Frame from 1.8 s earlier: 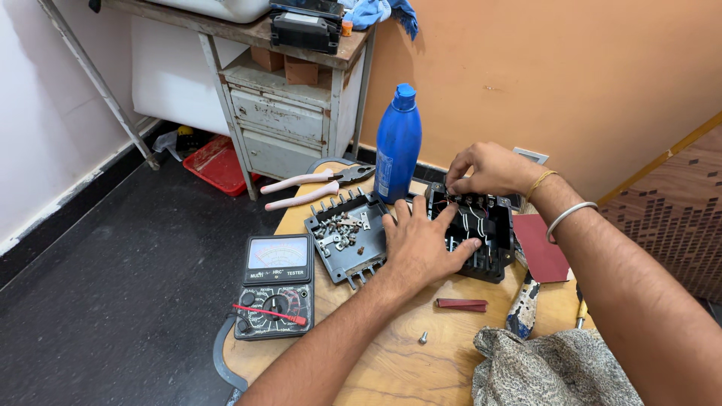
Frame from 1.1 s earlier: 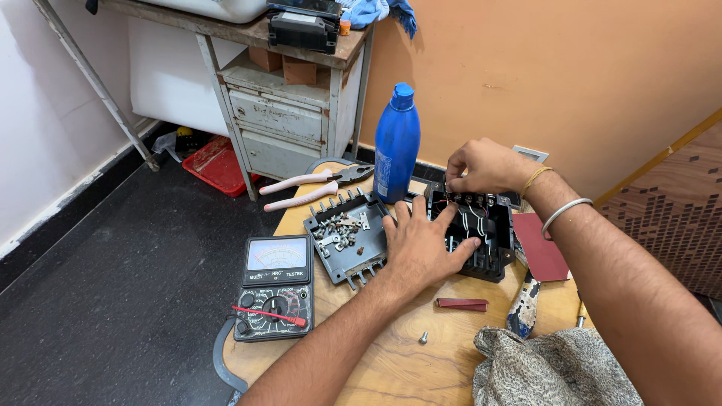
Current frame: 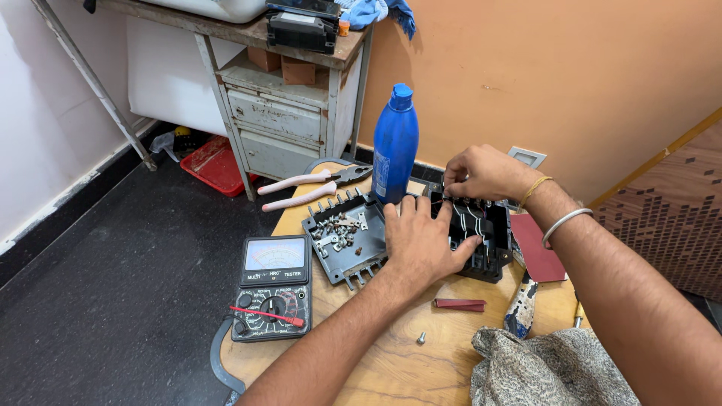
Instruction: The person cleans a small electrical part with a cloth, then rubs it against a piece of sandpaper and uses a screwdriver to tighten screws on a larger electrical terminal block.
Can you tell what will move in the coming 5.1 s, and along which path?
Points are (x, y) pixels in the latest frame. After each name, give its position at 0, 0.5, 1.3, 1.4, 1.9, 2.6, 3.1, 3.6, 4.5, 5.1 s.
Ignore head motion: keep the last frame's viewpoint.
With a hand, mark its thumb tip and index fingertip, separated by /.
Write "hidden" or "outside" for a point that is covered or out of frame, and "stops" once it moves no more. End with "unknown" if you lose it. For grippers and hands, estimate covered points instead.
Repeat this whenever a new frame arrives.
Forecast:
green-handled screwdriver: (580, 308) (580, 308) (580, 308) (580, 308) (580, 308) (580, 308) (580, 308) (580, 308) (659, 192) (517, 129)
right hand: (449, 193)/(453, 188) (450, 193)/(455, 189) (453, 191)/(450, 186) (452, 191)/(449, 185) (449, 193)/(454, 189) (441, 194)/(453, 181) (436, 193)/(443, 187) (472, 155)/(482, 165) (654, 189)/(620, 202) (498, 136)/(503, 114)

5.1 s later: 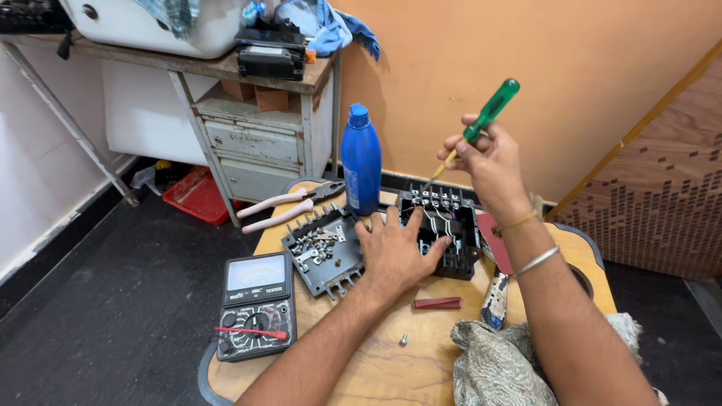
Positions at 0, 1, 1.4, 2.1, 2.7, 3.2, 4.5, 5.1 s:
green-handled screwdriver: (468, 136) (464, 141) (465, 140) (463, 141) (443, 158) (471, 160) (434, 193) (439, 188)
right hand: (462, 142)/(465, 122) (455, 146)/(469, 136) (457, 145)/(471, 135) (453, 148)/(467, 137) (430, 161)/(432, 162) (462, 175)/(462, 175) (427, 203)/(432, 192) (437, 198)/(442, 187)

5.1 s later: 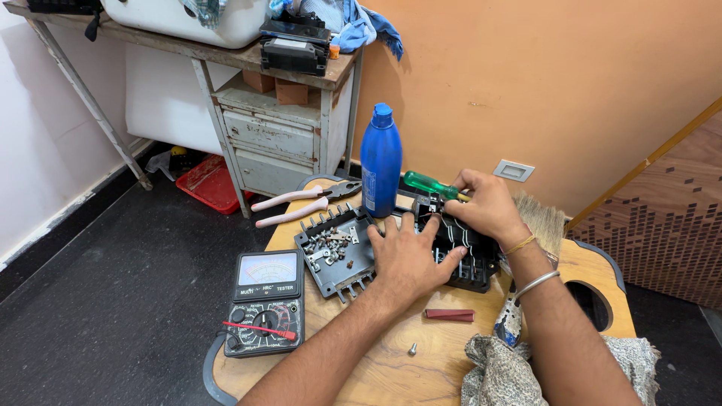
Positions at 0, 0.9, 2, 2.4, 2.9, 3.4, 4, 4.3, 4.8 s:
green-handled screwdriver: (456, 195) (454, 203) (446, 198) (448, 198) (448, 195) (451, 201) (462, 205) (467, 208) (476, 190)
left hand: (461, 255)/(434, 221) (438, 222)/(436, 217) (430, 215)/(428, 208) (433, 214)/(432, 206) (431, 210)/(432, 212) (426, 206)/(431, 213) (425, 209)/(431, 215) (430, 211)/(432, 219) (438, 225)/(415, 206)
right hand: (451, 204)/(456, 194) (447, 215)/(444, 195) (434, 204)/(440, 191) (440, 208)/(440, 188) (444, 203)/(447, 181) (441, 204)/(451, 184) (441, 214)/(438, 194) (442, 218)/(433, 203) (451, 200)/(458, 186)

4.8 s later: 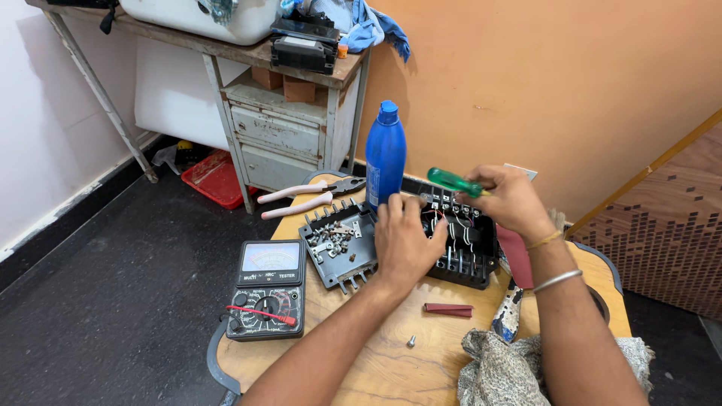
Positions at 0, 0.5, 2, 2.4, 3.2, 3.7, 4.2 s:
green-handled screwdriver: (479, 191) (450, 186) (441, 194) (449, 191) (464, 192) (451, 190) (444, 193)
left hand: (441, 223)/(420, 204) (441, 215)/(417, 207) (439, 211)/(426, 218) (440, 212)/(427, 219) (437, 210)/(413, 206) (442, 213)/(426, 222) (445, 212)/(429, 223)
right hand: (455, 199)/(462, 186) (442, 202)/(451, 173) (447, 198)/(441, 177) (446, 198)/(451, 174) (445, 198)/(470, 180) (452, 197)/(455, 177) (450, 200)/(448, 179)

